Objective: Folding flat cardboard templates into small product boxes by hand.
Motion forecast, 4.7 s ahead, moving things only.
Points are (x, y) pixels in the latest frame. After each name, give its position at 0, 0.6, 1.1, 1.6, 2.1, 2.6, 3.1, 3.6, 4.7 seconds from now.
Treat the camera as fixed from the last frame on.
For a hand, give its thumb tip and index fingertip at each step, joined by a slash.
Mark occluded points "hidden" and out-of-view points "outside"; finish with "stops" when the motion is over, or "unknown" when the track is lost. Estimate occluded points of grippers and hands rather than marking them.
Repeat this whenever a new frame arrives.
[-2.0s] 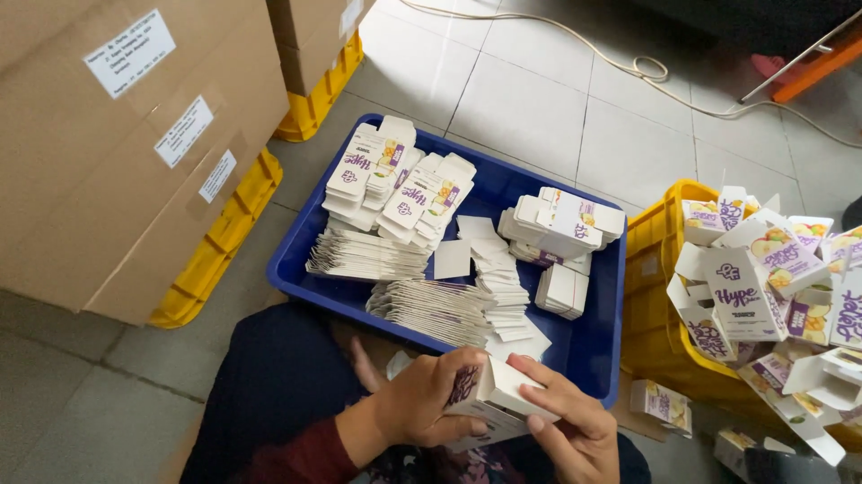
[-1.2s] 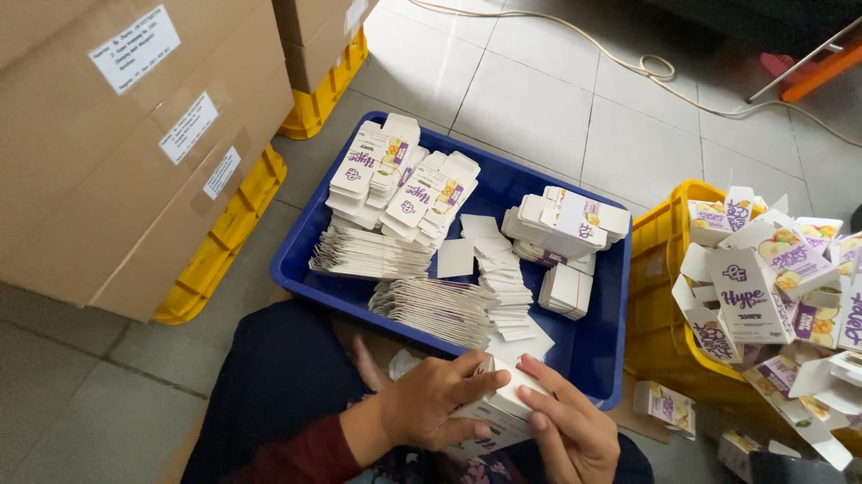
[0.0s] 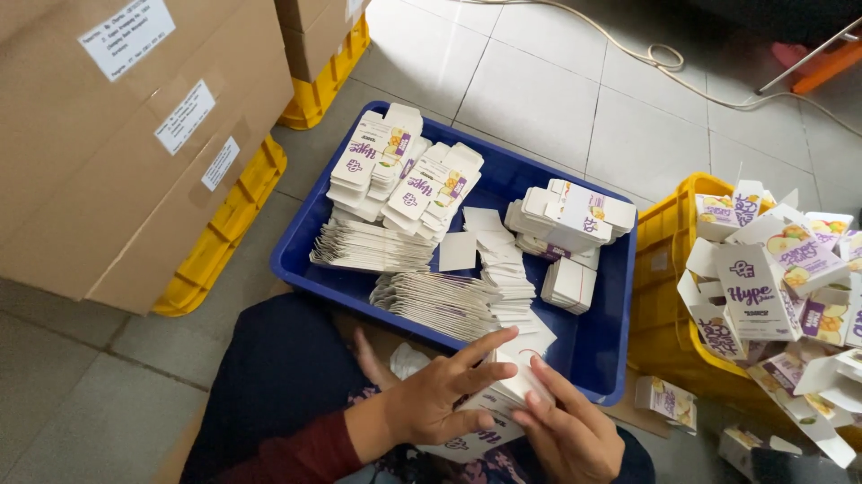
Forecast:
white and purple Hype carton: (488, 407) (492, 399) (463, 364) (486, 301) (436, 269) stops
white cardboard insert: hidden hidden hidden hidden hidden hidden (497, 229) (505, 229) (493, 205)
left hand: (497, 419)/(519, 362) (502, 408)/(506, 368) (454, 327)/(454, 311) (465, 327)/(465, 291) (448, 297)/(420, 277) (450, 298)/(419, 277) (451, 299)/(422, 274) stops
right hand: (515, 422)/(528, 399) (516, 395)/(528, 382) (485, 405)/(478, 356) (542, 354)/(589, 299) (541, 292)/(547, 269) (475, 275)/(486, 240) (496, 275)/(515, 275) (514, 266)/(518, 265) (540, 280)/(544, 276)

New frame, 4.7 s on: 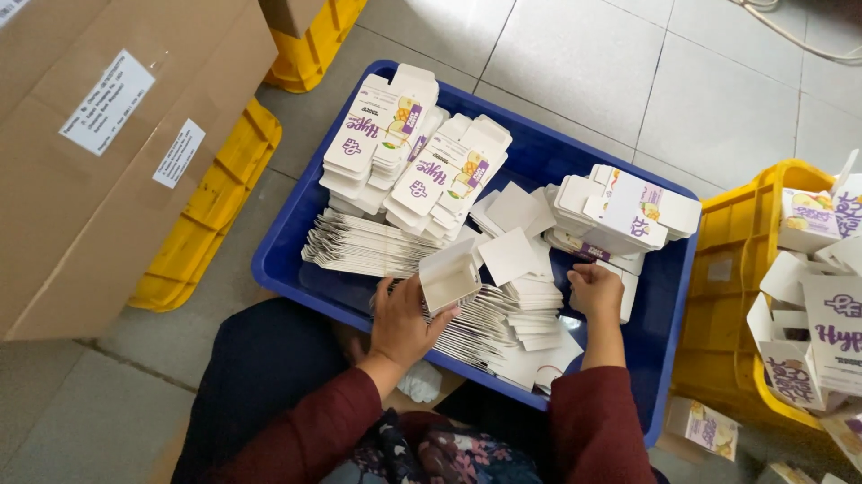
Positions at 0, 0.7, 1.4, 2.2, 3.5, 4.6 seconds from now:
white cardboard insert: (508, 255) (508, 255) (508, 255) (531, 289) (489, 319) (535, 301)
right hand: (570, 274)/(575, 269) (534, 272)/(549, 266) (524, 219)/(525, 200) (552, 284)/(544, 264) (491, 340)/(508, 306) (542, 307)/(541, 285)

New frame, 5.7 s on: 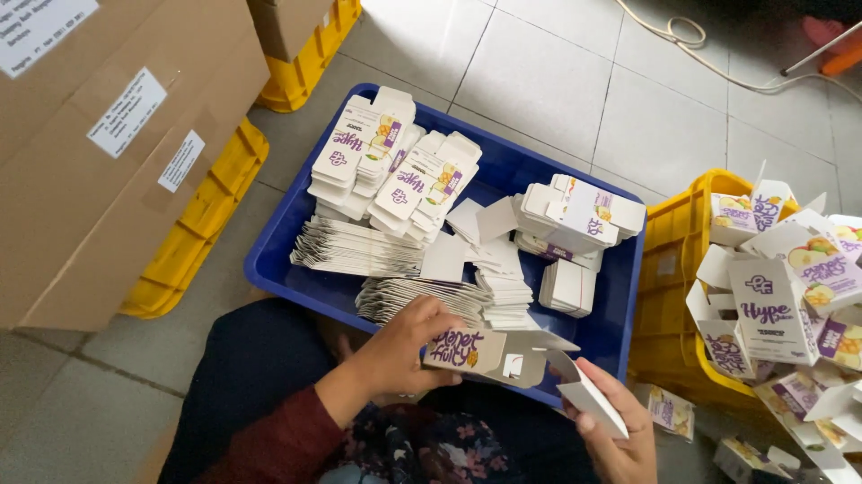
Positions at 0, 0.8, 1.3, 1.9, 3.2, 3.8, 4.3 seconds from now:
white and purple Hype carton: (478, 354) (480, 367) (480, 382) (481, 393) (479, 420) (465, 431) (468, 411)
white cardboard insert: (589, 395) (563, 405) (561, 427) (540, 436) hidden hidden hidden
left hand: (459, 380)/(466, 332) (455, 399)/(475, 345) (448, 414)/(474, 355) (443, 422)/(475, 360) (435, 432)/(479, 381) (424, 440)/(472, 392) (429, 417)/(466, 372)
right hand: (583, 424)/(581, 363) (535, 429)/(552, 371) (541, 448)/(561, 400) (550, 469)/(524, 423) (539, 469)/(513, 453) (505, 473)/(492, 455) (518, 454)/(505, 428)

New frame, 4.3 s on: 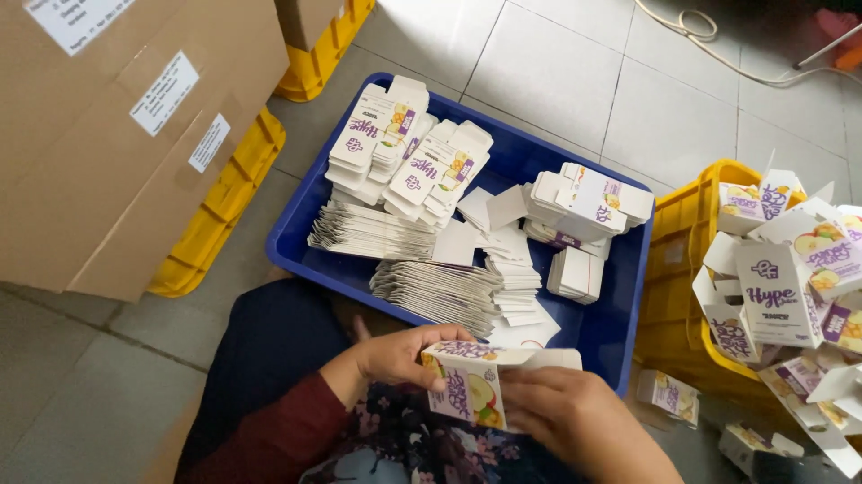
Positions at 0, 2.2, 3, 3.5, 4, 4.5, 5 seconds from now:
white and purple Hype carton: hidden hidden hidden hidden hidden (496, 274) (514, 275)
left hand: (437, 388)/(472, 349) (458, 304)/(435, 259) (459, 300)/(435, 255) (460, 300)/(431, 253) (462, 301)/(433, 252) (461, 300)/(430, 249) (458, 295)/(445, 257)

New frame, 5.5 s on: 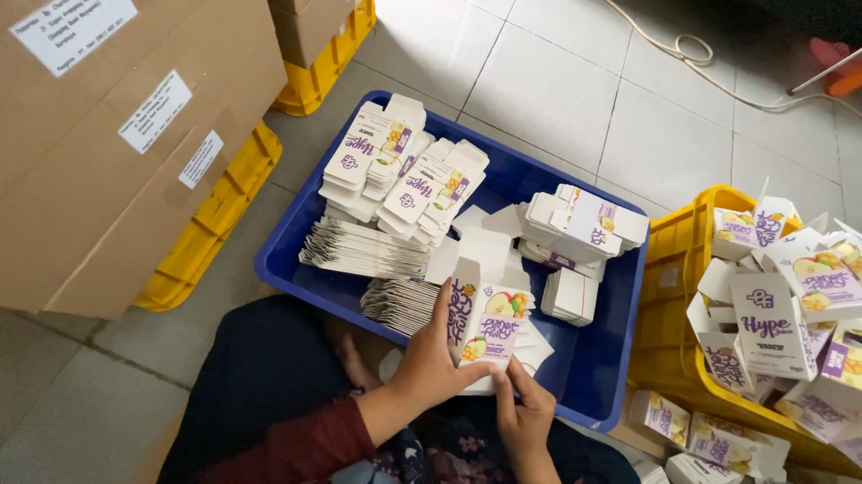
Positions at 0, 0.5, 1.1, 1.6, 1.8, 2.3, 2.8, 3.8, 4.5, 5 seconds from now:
white and purple Hype carton: (486, 320) (479, 344) (509, 414) (492, 413) (489, 414) (485, 413) (479, 416) (475, 430) (477, 427) (465, 381)
left hand: (490, 368)/(448, 279) (470, 356)/(485, 349) (504, 434)/(517, 367) (505, 427)/(505, 367) (506, 433)/(502, 368) (497, 430)/(495, 374) (495, 436)/(490, 373) (494, 438)/(500, 348) (497, 422)/(498, 373) (456, 326)/(459, 310)
right hand: (499, 376)/(504, 353) (509, 394)/(519, 351) (526, 424)/(561, 376) (505, 410)/(518, 397) (506, 408)/(520, 395) (615, 395)/(606, 329) (534, 417)/(530, 387) (500, 425)/(512, 392) (507, 413)/(534, 393) (489, 405)/(492, 371)

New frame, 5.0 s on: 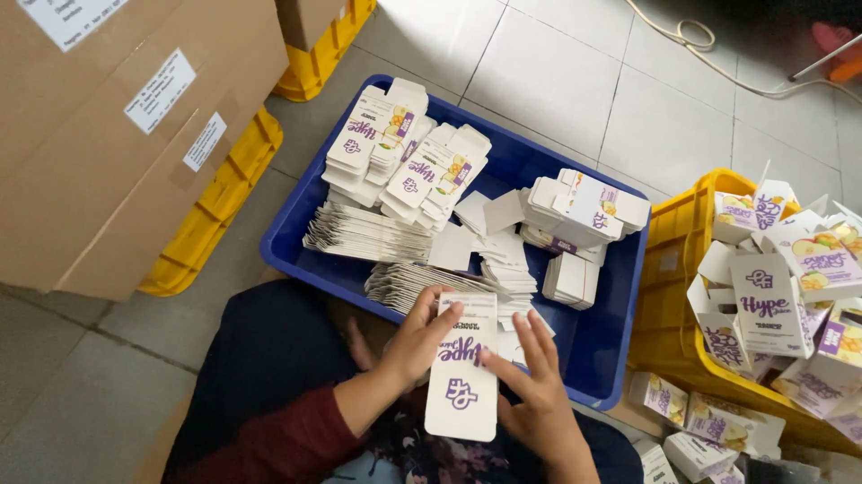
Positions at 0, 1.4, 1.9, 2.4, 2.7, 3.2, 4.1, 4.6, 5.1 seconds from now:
white and purple Hype carton: (463, 360) (440, 273) (443, 275) (443, 274) (441, 274) (443, 271) (453, 282) (451, 293) (453, 296)
white cardboard insert: hidden hidden (509, 281) (512, 284) (549, 283) (555, 289) (517, 310) (488, 303) (477, 305)
left hand: (454, 307)/(457, 292) (447, 297)/(429, 254) (447, 295)/(431, 256) (446, 292)/(430, 255) (445, 293)/(429, 255) (446, 292)/(429, 256) (447, 313)/(444, 257) (448, 326)/(448, 265) (445, 330)/(451, 271)
right hand: (487, 384)/(490, 349) (545, 308)/(543, 298) (516, 300)/(516, 289) (522, 306)/(525, 301) (559, 288)/(558, 286) (529, 296)/(562, 283) (508, 326)/(520, 304) (493, 331)/(489, 299) (490, 321)/(477, 294)

